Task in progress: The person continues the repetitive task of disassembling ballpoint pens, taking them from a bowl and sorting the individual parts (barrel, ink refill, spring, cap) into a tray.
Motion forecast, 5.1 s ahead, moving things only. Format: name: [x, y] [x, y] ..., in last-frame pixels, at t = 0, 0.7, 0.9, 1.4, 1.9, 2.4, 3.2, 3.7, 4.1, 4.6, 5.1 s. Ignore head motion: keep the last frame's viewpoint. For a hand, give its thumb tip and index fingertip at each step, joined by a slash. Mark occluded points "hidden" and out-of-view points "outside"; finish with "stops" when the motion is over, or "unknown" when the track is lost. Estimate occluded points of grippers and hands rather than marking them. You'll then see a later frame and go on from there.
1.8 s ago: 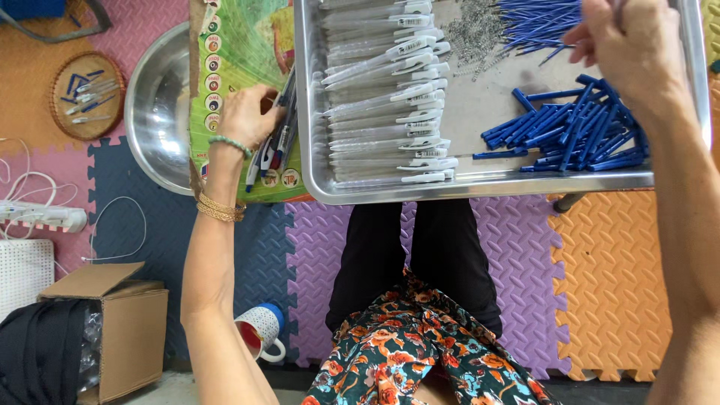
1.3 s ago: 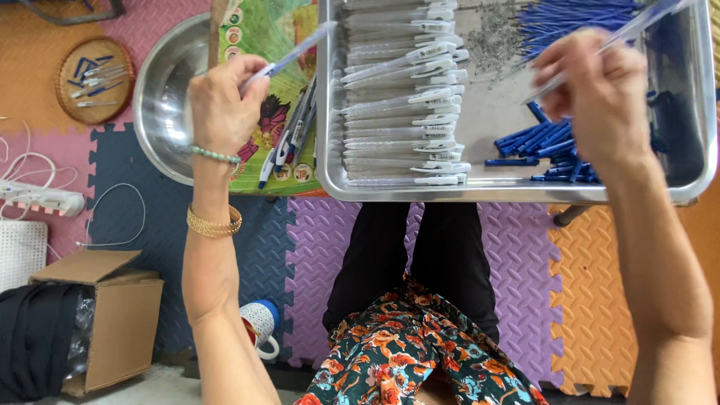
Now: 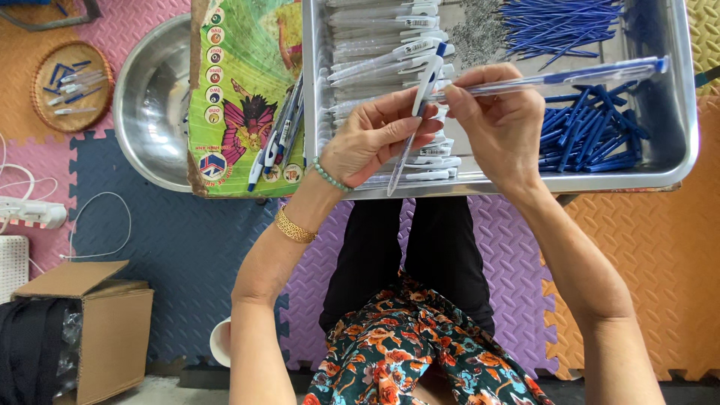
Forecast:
clear pen with blue button: [551, 79] [480, 177] [570, 57] [606, 16] [705, 62] outside [672, 78] [689, 81] [687, 84] [672, 89] [505, 63]
pen with translucent barrel and white clip: [416, 115] [416, 127] [414, 132] [418, 174] [417, 169] [491, 116] [517, 45] hidden hidden hidden hidden
blue plastic plunger tube: hidden hidden hidden [541, 47] [618, 110] [638, 101] hidden hidden hidden hidden hidden
thin blue ink refill: hidden hidden hidden [494, 90] [541, 148] [554, 117] hidden hidden hidden hidden hidden
left hand: [416, 124]/[430, 90] [422, 125]/[426, 94] [416, 139]/[430, 107] [426, 176]/[454, 121] [429, 174]/[463, 119] [487, 143]/[508, 100] [511, 62]/[501, 55] unknown
right hand: [448, 89]/[459, 86] [427, 125]/[429, 130] [487, 65]/[468, 84] [574, 1]/[558, 25] [648, 81]/[639, 95] [667, 77]/[656, 92] [640, 116]/[633, 112] [646, 117]/[635, 118] [644, 117]/[634, 119] [629, 117]/[621, 112] [521, 85]/[525, 75]

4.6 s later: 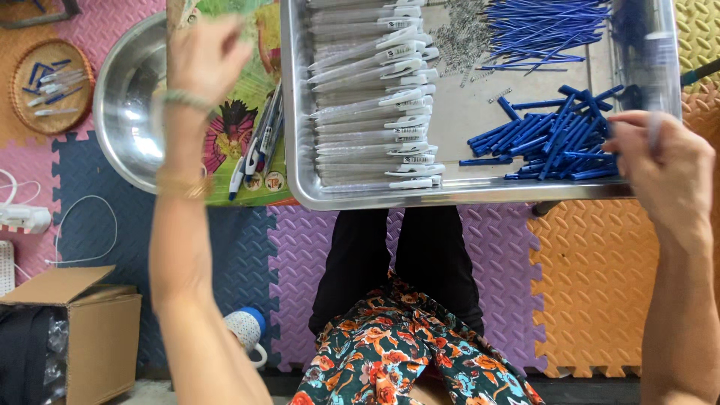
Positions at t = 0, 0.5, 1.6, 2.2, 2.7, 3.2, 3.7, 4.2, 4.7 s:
clear pen with blue button: [656, 96] [490, 66] [469, 53] [634, 68] [564, 109] [508, 198] [560, 53] outside [597, 70]
pen with translucent barrel and white clip: hidden [261, 127] [357, 97] [423, 139] [429, 136] [435, 133] [432, 156] [422, 195] [415, 162]
thin blue ink refill: hidden hidden hidden hidden hidden hidden hidden [478, 126] [479, 97]
left hand: [248, 46]/[243, 64] [259, 126]/[256, 108] [329, 113]/[331, 84] [418, 159]/[435, 136] [432, 145]/[446, 109] [439, 143]/[447, 109] [440, 159]/[465, 114] [432, 196]/[467, 130] [425, 165]/[467, 105]
right hand: [613, 124]/[606, 118] [507, 88]/[511, 78] [435, 103]/[419, 98] [557, 77]/[511, 91] [457, 117]/[459, 116] [441, 130]/[443, 128] [489, 81]/[475, 66] [559, 39]/[539, 65] [593, 102]/[597, 100]

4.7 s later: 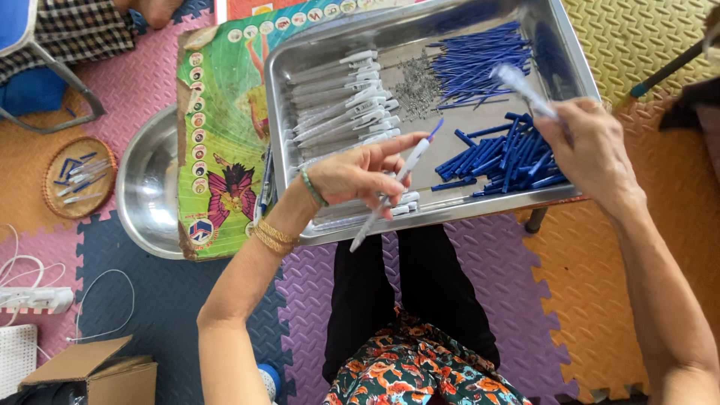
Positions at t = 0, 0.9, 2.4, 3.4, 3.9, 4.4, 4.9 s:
clear pen with blue button: [532, 96] [553, 44] [557, 34] [422, 99] [474, 79] [535, 119] [531, 152]
pen with translucent barrel and white clip: [391, 191] [382, 104] hidden hidden hidden hidden hidden
pen with translucent barrel and white clip: hidden hidden [265, 196] [303, 136] [393, 161] [418, 154] [428, 160]
left hand: [399, 192]/[428, 138] [380, 103]/[385, 107] [262, 168]/[264, 165] [290, 139]/[273, 142] [405, 168]/[409, 137] [429, 162]/[430, 129] [444, 162]/[442, 133]
right hand: [536, 121]/[540, 119] [532, 26]/[524, 48] [548, 35]/[516, 62] [409, 125]/[380, 125] [440, 106]/[420, 110] [444, 135]/[450, 133] [445, 142]/[448, 144]

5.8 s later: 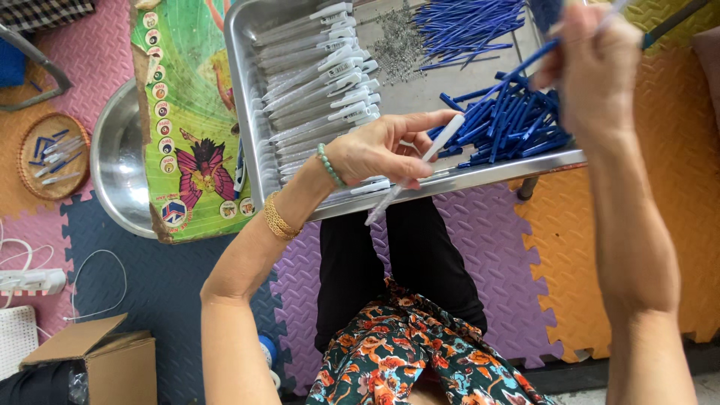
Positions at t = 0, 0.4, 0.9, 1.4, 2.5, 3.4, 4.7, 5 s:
clear pen with blue button: [608, 17] [562, 47] outside outside [454, 60] [435, 27] [478, 86] [476, 85]
pen with translucent barrel and white clip: [415, 169] [402, 158] [380, 60] [344, 12] hidden hidden hidden hidden
pen with translucent barrel and white clip: hidden hidden hidden hidden [244, 162] [196, 127] [371, 135] [374, 134]
thin blue ink refill: [491, 92] [473, 88] [517, 9] hidden hidden hidden hidden hidden
left hand: [429, 173]/[456, 116] [419, 162]/[447, 111] [383, 66]/[396, 67] [387, 42]/[386, 26] [213, 132]/[200, 111] [208, 132]/[202, 127] [376, 151]/[384, 115] [379, 150]/[385, 113]
right hand: [571, 12]/[553, 41] [548, 67]/[555, 72] outside outside/[518, 6] [466, 80]/[478, 72] [426, 60]/[431, 76] [385, 115]/[402, 104] [383, 114]/[404, 104]

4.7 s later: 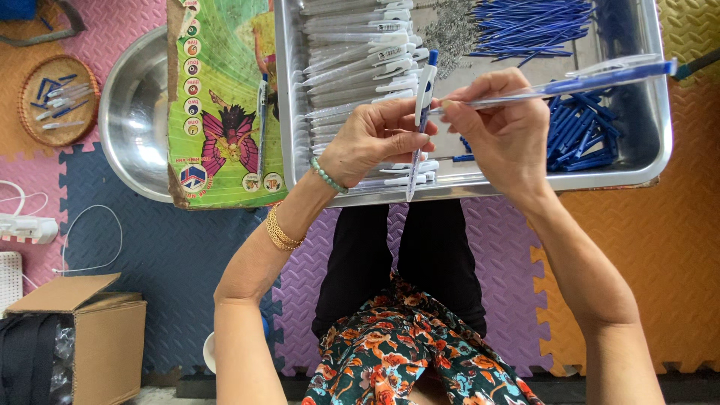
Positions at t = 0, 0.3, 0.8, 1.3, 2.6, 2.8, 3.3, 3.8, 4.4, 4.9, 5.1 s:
clear pen with blue button: [554, 88] [550, 87] [505, 160] [516, 58] [536, 44] [574, 37] [572, 17] outside [548, 18] [568, 19] [597, 10]
pen with translucent barrel and white clip: [421, 124] [423, 123] [421, 128] [422, 164] [431, 33] [397, 26] [348, 56] [343, 58] [358, 49] [351, 58] [351, 58]
pen with translucent barrel and white clip: [262, 124] [262, 124] [262, 124] [262, 124] [262, 124] [262, 124] [262, 124] [262, 124] [262, 124] [261, 105] [260, 100]
thin blue ink refill: hidden hidden hidden hidden hidden [498, 58] [526, 60] hidden hidden hidden hidden
left hand: [426, 141]/[437, 105] [429, 140]/[438, 103] [431, 133]/[436, 100] [431, 171]/[451, 122] [466, 52]/[456, 49] [424, 37]/[420, 25] [347, 68]/[357, 48] [324, 73]/[330, 52] [335, 65]/[350, 46] [306, 63]/[305, 31] [267, 103]/[262, 87]
right hand: [445, 105]/[466, 96] [443, 103]/[466, 96] [440, 120]/[449, 129] [471, 92]/[457, 105] [505, 69]/[491, 72] [534, 68]/[526, 63] [536, 39]/[530, 41] [548, 4]/[544, 6] [542, 52]/[536, 41] [550, 54]/[544, 47] [562, 42]/[552, 47]

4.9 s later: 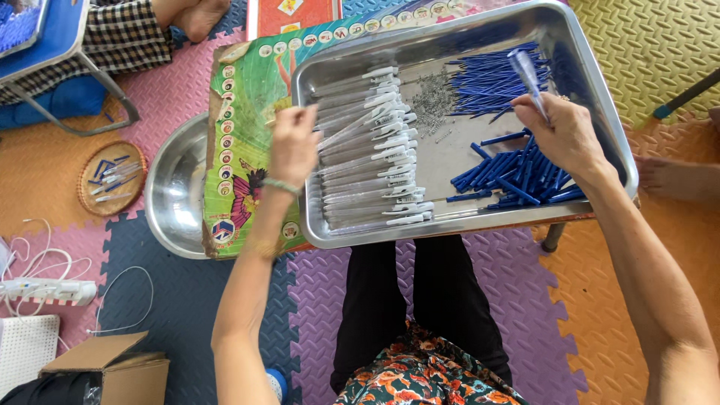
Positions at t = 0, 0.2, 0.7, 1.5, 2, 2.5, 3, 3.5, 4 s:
clear pen with blue button: [530, 83] [548, 75] [591, 93] [492, 138] [494, 140] [490, 191] [489, 90] [589, 73] [505, 101]
pen with translucent barrel and white clip: [283, 164] [282, 163] [267, 165] [359, 180] [365, 174] [378, 176] [378, 185] [371, 215] [402, 155]
blue plastic plunger tube: hidden hidden hidden hidden hidden hidden [432, 135] [530, 106] hidden
left hand: [319, 132]/[318, 109] [287, 167]/[284, 154] [278, 167]/[279, 154] [386, 175]/[399, 148] [394, 179]/[407, 152] [406, 177]/[412, 149] [404, 192]/[427, 161] [400, 218]/[425, 163] [409, 150]/[423, 147]
right hand: [521, 110]/[515, 105] [524, 101]/[520, 105] [565, 102]/[534, 130] [410, 153]/[420, 146] [416, 150]/[423, 145] [413, 164]/[421, 162] [437, 129]/[426, 128] [550, 78]/[543, 90] [464, 120]/[443, 134]

